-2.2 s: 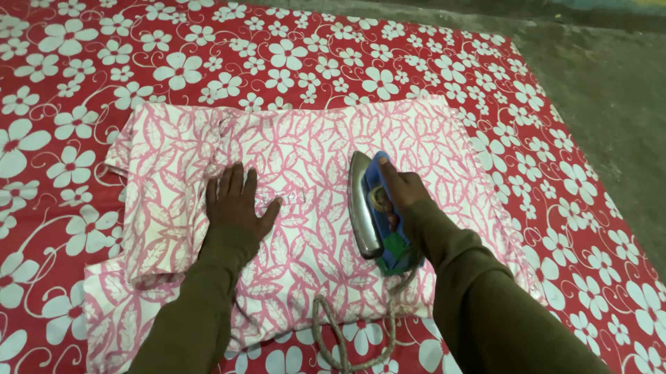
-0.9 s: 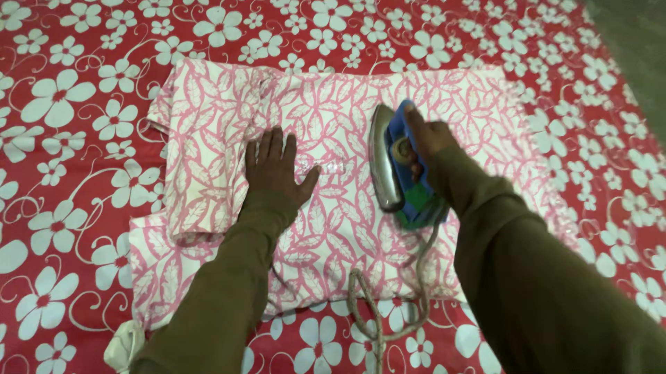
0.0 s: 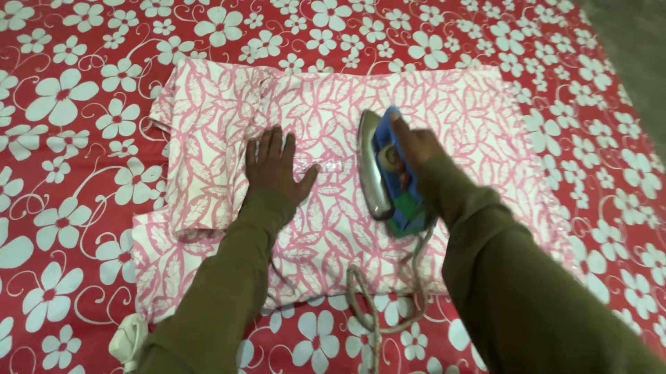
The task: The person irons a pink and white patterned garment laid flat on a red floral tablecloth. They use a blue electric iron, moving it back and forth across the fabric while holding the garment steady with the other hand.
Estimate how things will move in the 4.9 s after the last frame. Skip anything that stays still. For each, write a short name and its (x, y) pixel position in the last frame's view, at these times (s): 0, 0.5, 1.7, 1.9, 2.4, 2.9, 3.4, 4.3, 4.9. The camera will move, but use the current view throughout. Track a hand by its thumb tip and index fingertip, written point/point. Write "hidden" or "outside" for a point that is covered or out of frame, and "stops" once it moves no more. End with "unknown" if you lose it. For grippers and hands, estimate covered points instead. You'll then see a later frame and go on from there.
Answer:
blue electric iron: (389, 171) (392, 179) (393, 170) (393, 153) (391, 183) (393, 158) (390, 171) (389, 136) (392, 173)
right hand: (394, 111)/(393, 153) (398, 120)/(395, 162) (400, 111)/(397, 154) (402, 94)/(400, 136) (399, 127)/(393, 168) (401, 99)/(397, 142) (399, 112)/(393, 154) (394, 79)/(394, 121) (398, 116)/(394, 159)

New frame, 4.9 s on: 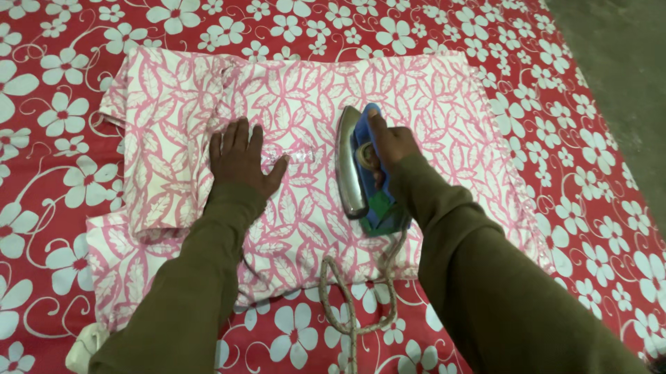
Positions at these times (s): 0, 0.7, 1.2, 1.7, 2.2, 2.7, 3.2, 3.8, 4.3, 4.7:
blue electric iron: (367, 168) (365, 144) (369, 172) (365, 132) (368, 191) (371, 164) (371, 152) (386, 187) (381, 162) (391, 188)
left hand: (284, 161)/(256, 127) (286, 163)/(257, 129) (282, 164)/(254, 131) (284, 163)/(257, 130) (277, 166)/(251, 133) (281, 162)/(254, 129) (281, 163)/(255, 128) (335, 225)/(316, 167) (338, 237)/(314, 167) (339, 239)/(315, 169)
right hand: (371, 110)/(369, 154) (367, 88)/(369, 126) (377, 113)/(376, 156) (366, 74)/(368, 114) (374, 132)/(373, 175) (378, 105)/(378, 148) (379, 109)/(378, 125) (392, 189)/(401, 149) (392, 161)/(400, 125) (404, 207)/(410, 152)

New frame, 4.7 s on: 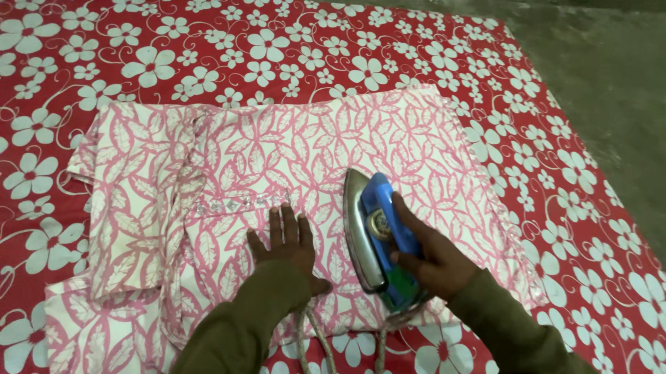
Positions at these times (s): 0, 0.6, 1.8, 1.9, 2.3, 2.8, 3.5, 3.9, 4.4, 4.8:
blue electric iron: (379, 236) (372, 207) (368, 181) (366, 181) (371, 207) (363, 186) (374, 203) (376, 191) (386, 196) (390, 199)
left hand: (328, 293)/(299, 217) (320, 270)/(278, 188) stops
right hand: (394, 256)/(395, 197) (380, 260)/(390, 168) (379, 215)/(390, 155) (378, 218)/(390, 159) (389, 256)/(389, 191) (374, 225)/(383, 163) (393, 246)/(398, 177) (394, 231)/(399, 171) (412, 233)/(412, 170) (403, 227)/(412, 171)

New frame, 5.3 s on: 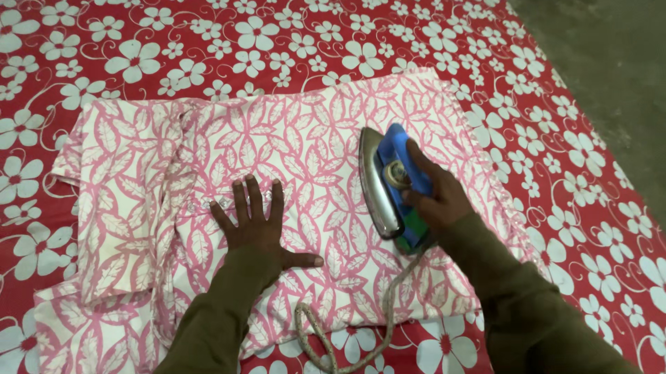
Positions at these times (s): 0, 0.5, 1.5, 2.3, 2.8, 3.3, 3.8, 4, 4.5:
blue electric iron: (393, 187) (424, 212) (407, 246) (379, 262) (373, 270) (356, 283) (388, 266) (358, 273) (408, 255)
left hand: (321, 264)/(275, 181) (320, 266)/(273, 185) (267, 255)/(246, 201) (265, 254)/(244, 200) (263, 249)/(238, 199) (262, 247)/(237, 199) stops
right hand: (408, 197)/(409, 143) (441, 214)/(436, 187) (397, 232)/(410, 235) (364, 255)/(377, 250) (362, 268)/(387, 267) (340, 284)/(360, 273) (376, 263)/(394, 254) (346, 276)/(370, 264) (399, 248)/(413, 242)

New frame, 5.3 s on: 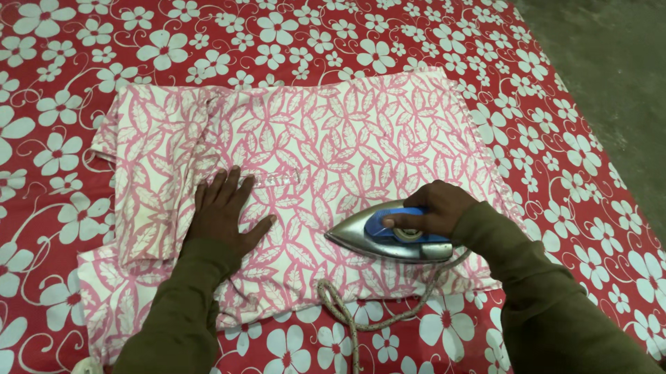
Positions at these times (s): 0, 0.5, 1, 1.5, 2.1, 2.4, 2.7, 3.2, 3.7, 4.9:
blue electric iron: (398, 232) (360, 243) (403, 241) (403, 245) (372, 241) (374, 235) (382, 234) (336, 234) (292, 202) (248, 207)
pink and white patterned garment: (306, 195) (306, 195) (306, 195) (306, 195) (306, 195) (322, 192) (324, 189) (320, 193) (298, 188) (285, 198)
left hand: (271, 220)/(249, 176) (271, 221)/(250, 177) (271, 220)/(250, 177) (272, 220)/(252, 177) (299, 278)/(272, 200) (258, 306)/(235, 206) (240, 305)/(193, 211) (237, 308)/(189, 213) (236, 303)/(183, 215) (223, 298)/(160, 217)
right hand: (390, 227)/(408, 225) (349, 245)/(375, 236) (394, 238)/(412, 235) (393, 243)/(412, 241) (358, 228)/(380, 230) (359, 223)/(381, 227) (366, 221)/(385, 222) (315, 216)/(341, 218) (267, 187)/(303, 185) (223, 193)/(264, 189)

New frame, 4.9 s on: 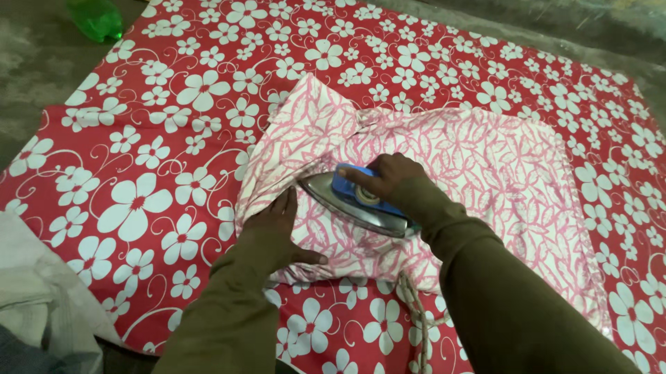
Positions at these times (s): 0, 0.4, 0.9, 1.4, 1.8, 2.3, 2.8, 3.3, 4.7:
blue electric iron: (360, 199) (357, 242) (349, 200) (351, 249) (353, 220) (383, 244) (360, 219) (465, 247) (471, 230)
left hand: (322, 268)/(287, 188) (314, 273)/(285, 186) (317, 266)/(283, 179) (309, 272)/(294, 186) (318, 266)/(291, 180) (325, 265)/(291, 185) (329, 262)/(288, 180) (317, 255)/(288, 190) (431, 259)/(428, 214)
right hand: (350, 181)/(373, 189) (345, 230)/(368, 231) (327, 176)/(360, 190) (337, 232)/(365, 236) (337, 206)/(365, 209) (373, 228)/(398, 235) (347, 199)/(379, 214) (468, 208)/(472, 237) (479, 218)/(490, 190)

